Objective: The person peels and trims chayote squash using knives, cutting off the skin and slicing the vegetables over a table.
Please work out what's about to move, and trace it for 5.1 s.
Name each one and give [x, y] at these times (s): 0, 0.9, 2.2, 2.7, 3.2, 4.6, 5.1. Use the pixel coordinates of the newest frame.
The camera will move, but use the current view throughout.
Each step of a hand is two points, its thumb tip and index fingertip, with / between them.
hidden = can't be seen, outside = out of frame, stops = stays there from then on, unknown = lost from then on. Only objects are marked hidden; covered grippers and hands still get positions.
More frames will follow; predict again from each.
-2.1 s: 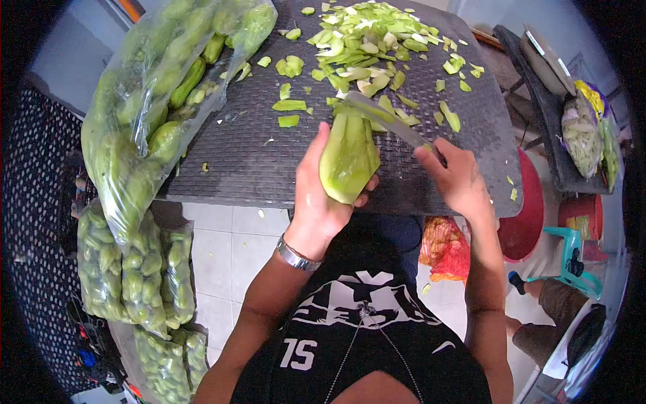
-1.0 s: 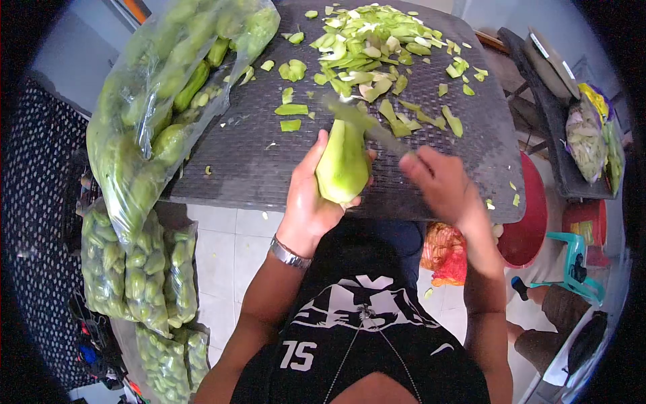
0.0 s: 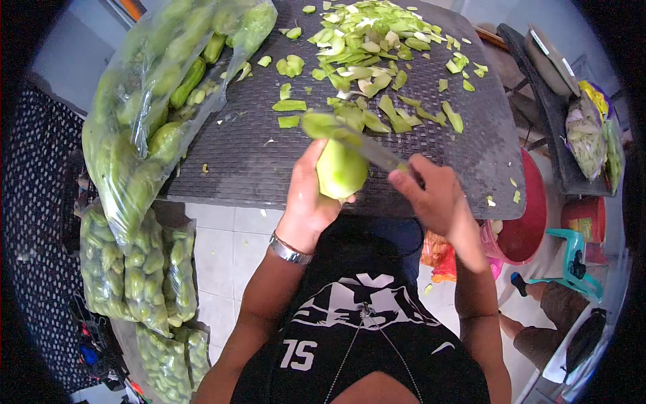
partly peeled chayote: [342, 167] [332, 162] [349, 170] [364, 171] [348, 182] [352, 171] [360, 160]
knife with black handle: [382, 157] [436, 153] [385, 196] [383, 196] [389, 173] [412, 134] [379, 186]
left hand: [319, 134]/[351, 135] [302, 135]/[339, 132] [319, 146]/[348, 143] [336, 151]/[366, 150] [317, 148]/[354, 147] [334, 155]/[365, 148] [355, 198]/[362, 154]
right hand: [391, 176]/[416, 182] [461, 142]/[415, 187] [381, 218]/[420, 201] [385, 217]/[425, 199] [401, 195]/[430, 188] [430, 157]/[448, 168] [383, 206]/[419, 181]

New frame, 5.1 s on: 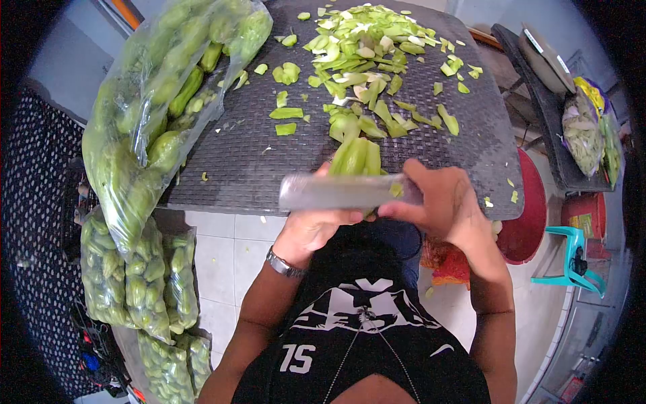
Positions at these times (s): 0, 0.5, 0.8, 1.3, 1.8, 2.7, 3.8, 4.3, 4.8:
partly peeled chayote: [356, 166] [352, 177] [338, 180] [366, 197] [340, 179] [329, 171] [332, 168] [329, 166] [326, 165]
knife with black handle: [376, 191] [374, 204] [413, 185] [391, 180] [406, 154] stops
left hand: [351, 203]/[358, 160] [347, 218]/[349, 157] [343, 211]/[356, 159] [373, 208]/[379, 172] [316, 166]/[346, 154] [321, 166]/[333, 157] [327, 166]/[331, 161] [321, 166]/[330, 160] [312, 159]/[330, 162]
right hand: [380, 210]/[415, 185] [383, 222]/[414, 191] [417, 204]/[445, 181] [402, 197]/[432, 187] [408, 166]/[433, 159] [408, 269]/[414, 268] [411, 301]/[407, 301] [410, 304]/[407, 302] [419, 327]/[416, 331]

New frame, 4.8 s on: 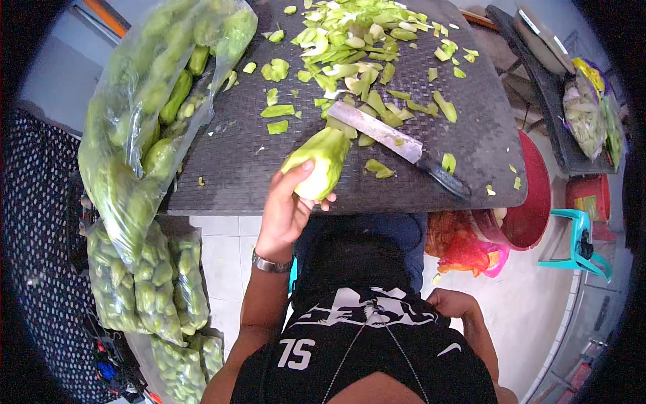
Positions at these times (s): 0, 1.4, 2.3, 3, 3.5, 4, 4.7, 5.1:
right hand: [424, 318]/[421, 322] [393, 293]/[377, 281] [374, 280]/[349, 272] [379, 287]/[354, 276] [386, 285]/[365, 266] [443, 309]/[442, 295] [424, 300]/[426, 295] [425, 297]/[426, 294]

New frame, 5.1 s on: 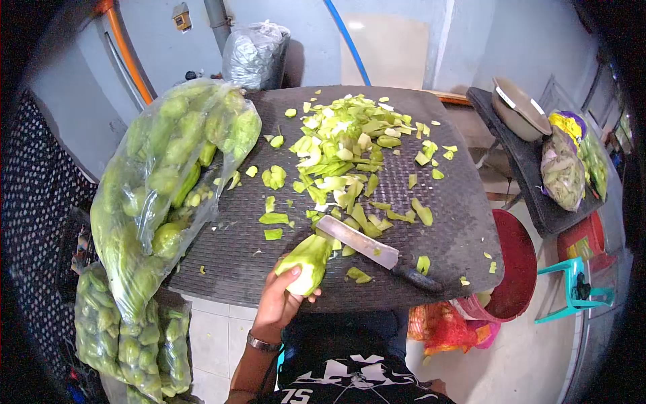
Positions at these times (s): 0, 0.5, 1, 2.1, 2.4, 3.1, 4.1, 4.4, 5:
partly peeled chayote: [306, 264] [305, 264] [303, 266] [315, 277] [324, 276] [320, 276] [326, 270] [321, 283] [294, 269]
knife with black handle: [380, 252] [380, 252] [380, 252] [405, 235] [383, 232] [356, 262] [334, 288] [353, 261] [407, 220]
left hand: [294, 264]/[310, 260] [292, 264]/[309, 261] [288, 266]/[309, 259] [300, 268]/[327, 255] [310, 259]/[335, 255] [302, 259]/[328, 253] [303, 256]/[327, 247] [303, 263]/[329, 258] [274, 250]/[306, 246]
right hand: [411, 377]/[412, 375] [415, 382]/[415, 381] [403, 354]/[398, 359] [393, 259]/[390, 257] [373, 269]/[373, 262] [356, 293]/[383, 283] [333, 306]/[366, 287] [354, 277]/[385, 271] [419, 237]/[439, 255]

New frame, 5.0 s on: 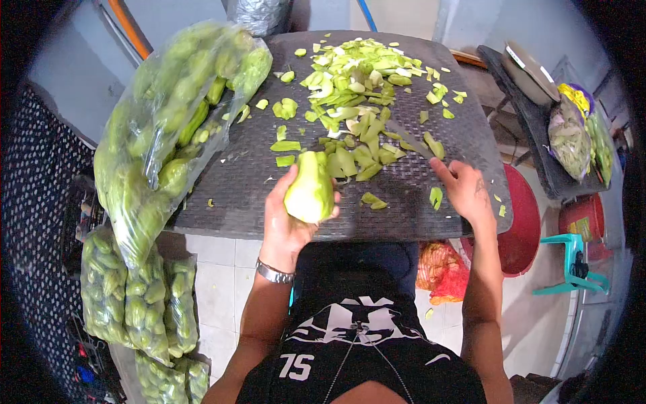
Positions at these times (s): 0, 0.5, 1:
right hand: [434, 163]/[453, 185] [428, 173]/[447, 192] [426, 175]/[445, 193]

